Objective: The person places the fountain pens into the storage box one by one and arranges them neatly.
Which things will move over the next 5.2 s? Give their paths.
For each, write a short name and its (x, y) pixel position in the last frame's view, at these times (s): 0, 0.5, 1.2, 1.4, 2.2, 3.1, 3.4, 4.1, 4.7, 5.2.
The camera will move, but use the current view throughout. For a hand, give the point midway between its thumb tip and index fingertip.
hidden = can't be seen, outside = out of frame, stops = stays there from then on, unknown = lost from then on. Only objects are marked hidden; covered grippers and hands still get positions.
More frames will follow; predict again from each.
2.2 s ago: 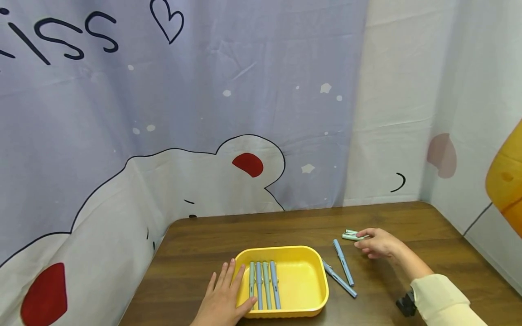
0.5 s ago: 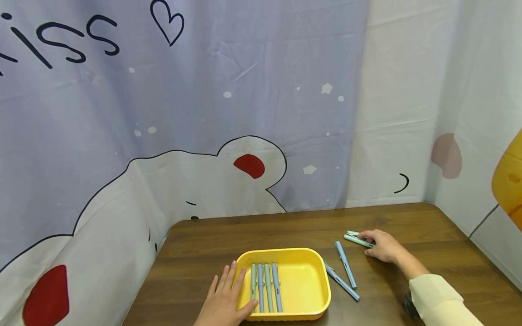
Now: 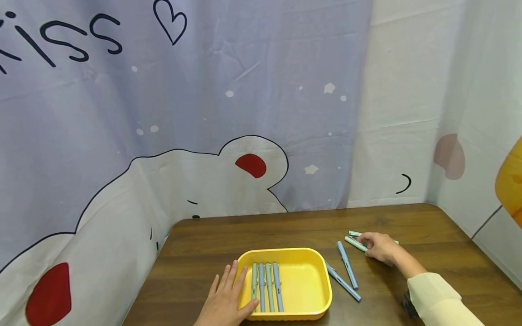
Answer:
light green fountain pen: (365, 249) (369, 255) (360, 254) (353, 253) (330, 250) (311, 261) (307, 265) (299, 275) (292, 280) (289, 284)
right hand: (358, 247) (360, 251) (349, 246) (343, 244) (323, 241) (306, 252) (301, 256) (293, 264) (287, 269) (284, 276)

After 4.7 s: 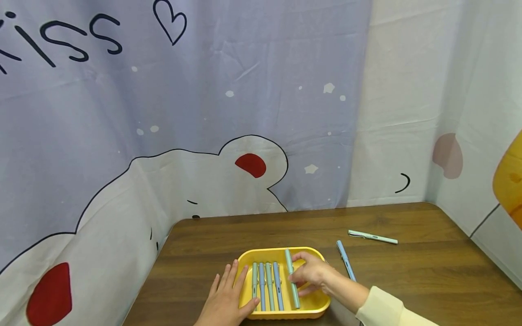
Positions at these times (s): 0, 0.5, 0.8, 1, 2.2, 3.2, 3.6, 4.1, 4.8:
light green fountain pen: (292, 279) (289, 283) (288, 285) (288, 285) (284, 286) stops
right hand: (287, 268) (284, 275) (284, 278) (283, 279) (283, 284) (284, 270) (295, 253) (314, 242) (336, 239)

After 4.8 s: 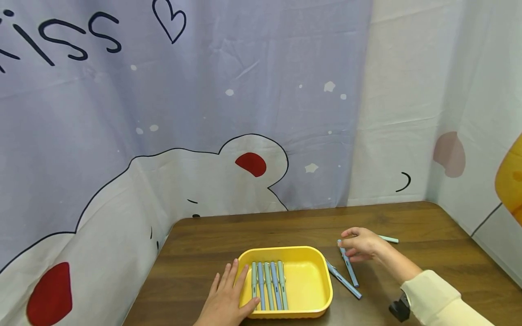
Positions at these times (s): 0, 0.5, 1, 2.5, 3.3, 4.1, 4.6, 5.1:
light blue fountain pen: (347, 263) (347, 263) (347, 263) (349, 262) (346, 254) (332, 256) (315, 262) (304, 273)
right hand: (337, 239) (342, 241) (342, 249) (340, 251) (338, 241) (322, 239) (310, 246) (300, 257)

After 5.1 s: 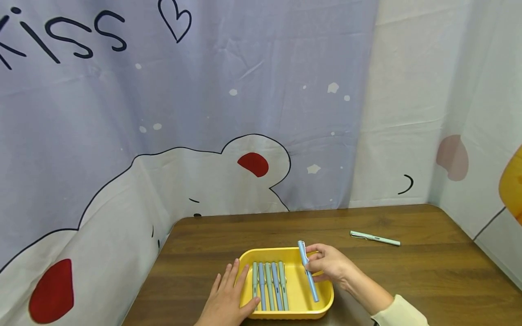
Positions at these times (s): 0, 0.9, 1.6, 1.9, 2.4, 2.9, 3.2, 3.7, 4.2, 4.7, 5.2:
light blue fountain pen: (308, 272) (297, 279) (294, 282) (293, 283) stops
right hand: (301, 258) (291, 266) (289, 270) (288, 271) (288, 273) (289, 276) stops

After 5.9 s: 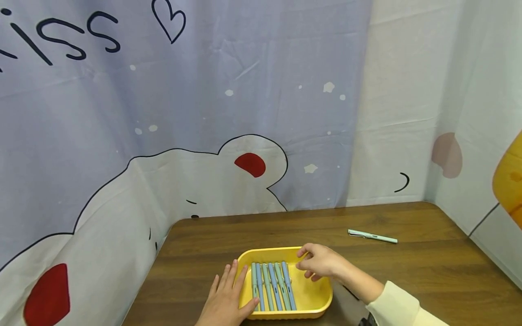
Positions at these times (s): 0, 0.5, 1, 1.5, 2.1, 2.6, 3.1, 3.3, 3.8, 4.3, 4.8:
light blue fountain pen: (341, 278) (341, 278) (341, 278) (341, 278) (344, 279) (343, 275) (345, 275) (345, 274) (343, 272) (345, 266) (343, 263)
right hand: (294, 260) (315, 247) (331, 249) (332, 258) (329, 267) (332, 270) (334, 272) (334, 271) (332, 267) (332, 259) (330, 256)

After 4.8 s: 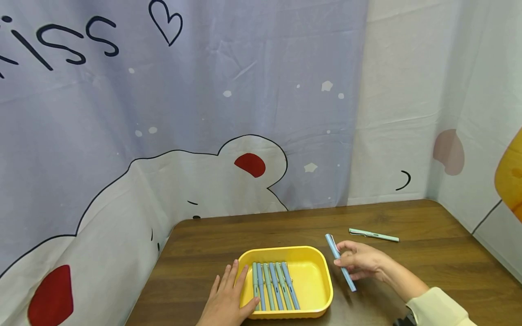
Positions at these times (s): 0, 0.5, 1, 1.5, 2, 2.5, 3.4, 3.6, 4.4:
light blue fountain pen: (341, 263) (330, 265) (317, 267) (308, 269) (303, 274) (300, 279) (298, 284) stops
right hand: (330, 255) (320, 256) (307, 255) (299, 257) (296, 262) (292, 268) (291, 277) (292, 280) (291, 272)

